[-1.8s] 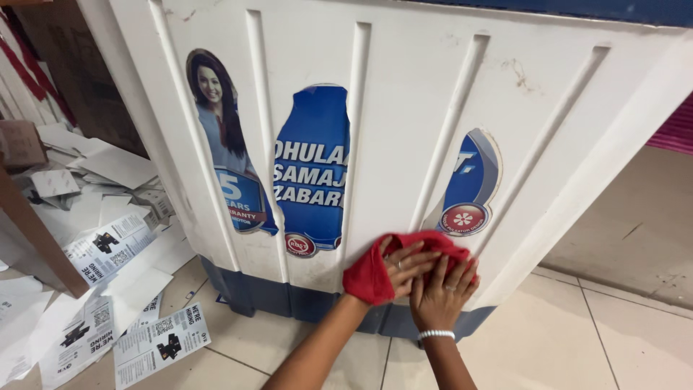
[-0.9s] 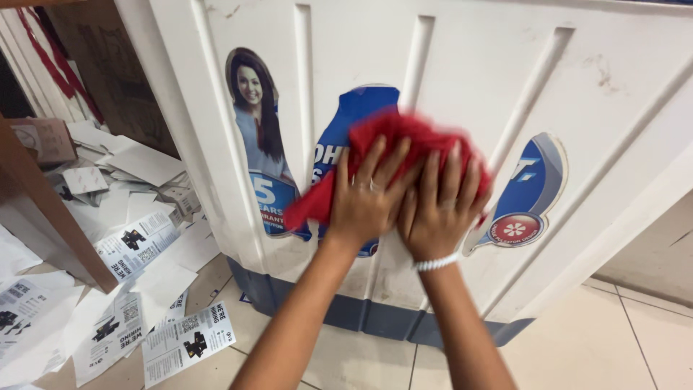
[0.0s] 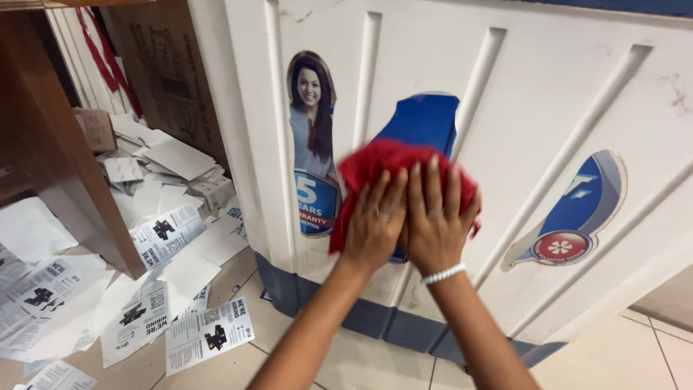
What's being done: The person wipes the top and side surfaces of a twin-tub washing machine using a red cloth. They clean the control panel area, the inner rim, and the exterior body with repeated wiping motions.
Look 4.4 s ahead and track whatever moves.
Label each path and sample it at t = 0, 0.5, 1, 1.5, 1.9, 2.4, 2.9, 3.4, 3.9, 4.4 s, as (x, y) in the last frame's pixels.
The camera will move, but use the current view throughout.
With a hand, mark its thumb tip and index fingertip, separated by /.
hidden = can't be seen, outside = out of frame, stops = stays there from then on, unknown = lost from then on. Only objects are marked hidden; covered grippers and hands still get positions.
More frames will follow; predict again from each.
red cloth: (403, 182) (320, 30) (231, 53) (249, 152) (327, 134) (573, 179) (654, 222) (589, 255) (439, 230) (314, 178)
left hand: (399, 207)/(408, 182) (308, 47)/outside (227, 58)/(183, 19) (266, 166)/(221, 138) (352, 161)/(345, 121) (610, 221)/(662, 196) (688, 276)/outside (607, 294)/(643, 276) (434, 252)/(447, 227) (313, 205)/(289, 175)
right hand: (407, 200)/(417, 167) (315, 39)/outside (206, 56)/(190, 8) (238, 168)/(217, 135) (352, 156)/(354, 117) (611, 221)/(673, 204) outside (609, 283)/(653, 288) (436, 255)/(462, 227) (302, 211)/(292, 177)

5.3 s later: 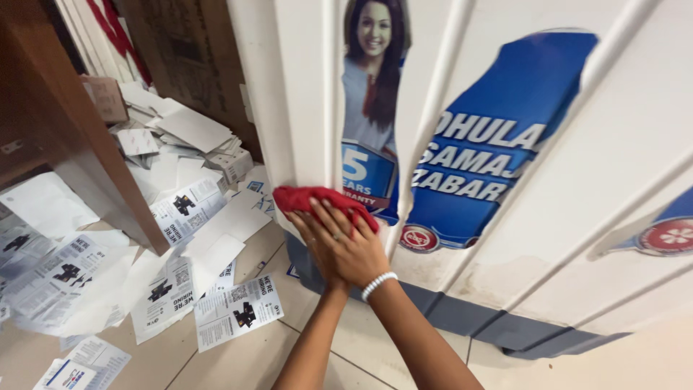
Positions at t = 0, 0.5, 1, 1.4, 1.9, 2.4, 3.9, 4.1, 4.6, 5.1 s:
red cloth: (325, 206) (454, 233) (621, 260) (653, 307) (590, 311) (465, 267) (368, 262) (433, 282) (579, 325) (615, 349)
left hand: (345, 223)/(320, 206) (452, 265)/(434, 234) (620, 294)/(637, 263) (660, 335)/outside (582, 332)/(627, 325) (448, 288)/(466, 270) (391, 285)/(368, 263) (444, 316)/(432, 287) (575, 338)/(597, 321) (618, 358)/(637, 335)
right hand: (327, 243)/(314, 212) (451, 269)/(450, 241) (617, 295)/(641, 261) (664, 333)/outside (588, 335)/(637, 321) (453, 293)/(478, 272) (383, 301)/(365, 269) (454, 325)/(442, 293) (588, 354)/(628, 330) (586, 352)/(602, 348)

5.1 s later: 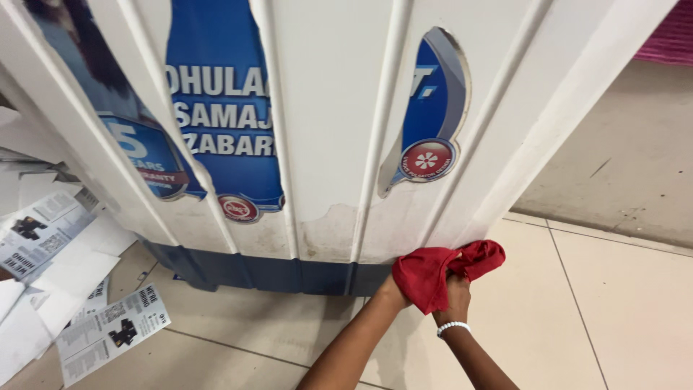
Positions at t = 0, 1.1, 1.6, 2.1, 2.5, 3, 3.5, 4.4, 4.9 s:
red cloth: (444, 271) (204, 253) (139, 242) (177, 262) (226, 220) (374, 150) (368, 243) outside (528, 142)
left hand: (442, 277)/(454, 254) (209, 268)/(216, 253) (178, 263)/(157, 247) (250, 268)/(229, 259) (277, 243)/(258, 217) (380, 187)/(379, 160) (364, 260)/(384, 245) outside (510, 179)/(535, 161)
right hand: (427, 279)/(441, 273) (197, 279)/(227, 256) (126, 269)/(128, 248) (178, 274)/(174, 260) (258, 258)/(256, 222) (416, 197)/(429, 153) (384, 275)/(396, 248) outside (539, 166)/(559, 148)

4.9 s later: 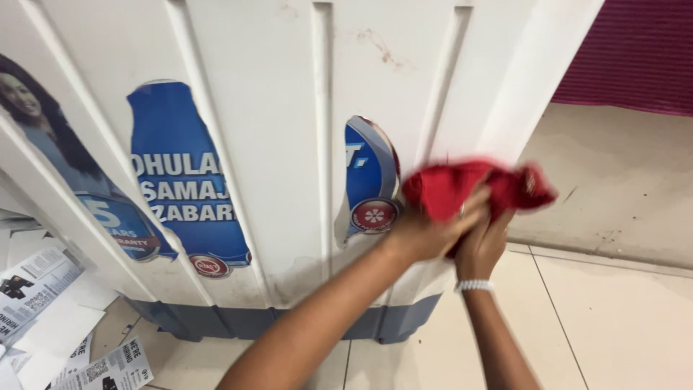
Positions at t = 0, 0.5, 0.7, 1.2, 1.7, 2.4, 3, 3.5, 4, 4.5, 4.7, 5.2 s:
red cloth: (474, 190) (434, 283) (470, 229) (498, 19) (362, 33) (342, 284) (312, 214) (234, 45) (279, 261) (285, 280) (270, 230) (151, 36)
left hand: (460, 225)/(479, 208) (418, 292)/(444, 276) (449, 247)/(465, 234) (477, 86)/(512, 14) (356, 88)/(368, 28) (321, 306)/(336, 289) (306, 235)/(314, 202) (241, 82)/(233, 43) (277, 277)/(276, 263) (286, 294)/(281, 293) (270, 251)/(266, 246) (145, 42)/(134, 6)
right hand: (486, 211)/(504, 193) (432, 291)/(448, 281) (462, 242)/(483, 228) (523, 54)/(589, 11) (391, 50)/outside (347, 301)/(359, 288) (316, 228)/(339, 206) (232, 56)/outside (284, 277)/(293, 261) (292, 299)/(292, 276) (279, 256)/(286, 229) (149, 50)/outside

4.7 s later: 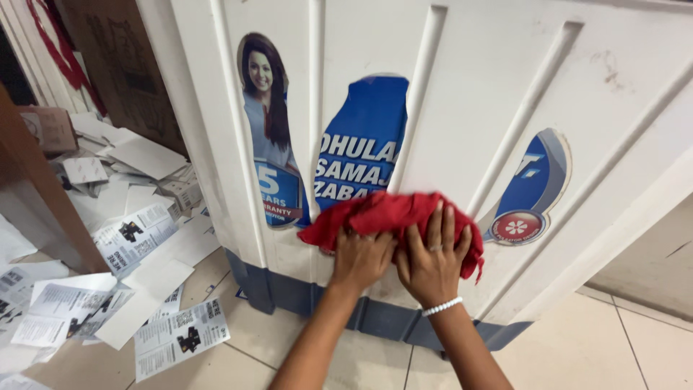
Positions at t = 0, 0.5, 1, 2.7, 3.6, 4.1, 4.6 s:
red cloth: (395, 222) (390, 35) (358, 191) (222, 29) (339, 254) (414, 217) (417, 278)
left hand: (392, 242)/(387, 236) (381, 40)/(379, 10) (351, 208)/(345, 195) (192, 44)/(175, 26) (339, 269)/(336, 245) (422, 238)/(415, 215) (416, 302)/(421, 275)
right hand: (400, 247)/(412, 223) (390, 47)/outside (358, 209)/(370, 186) (167, 37)/(162, 3) (342, 275)/(341, 255) (422, 242)/(431, 216) (421, 306)/(431, 288)

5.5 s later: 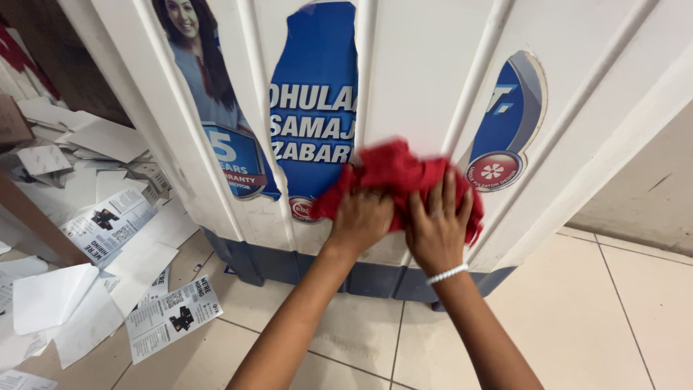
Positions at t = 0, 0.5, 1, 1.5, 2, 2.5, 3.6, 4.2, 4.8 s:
red cloth: (398, 186) (395, 219) (381, 263) (396, 211) (385, 169) (379, 250) outside (392, 231) (412, 213)
left hand: (387, 205)/(387, 198) (384, 236)/(396, 217) (356, 279)/(378, 272) (366, 227)/(373, 224) (374, 189)/(396, 167) (364, 266)/(386, 247) (413, 24)/outside (378, 251)/(397, 230) (400, 238)/(423, 213)
right hand: (411, 213)/(414, 190) (401, 241)/(412, 222) (406, 288)/(399, 270) (413, 236)/(407, 212) (410, 191)/(403, 160) (397, 273)/(391, 248) (454, 26)/outside (397, 256)/(399, 232) (418, 242)/(421, 216)

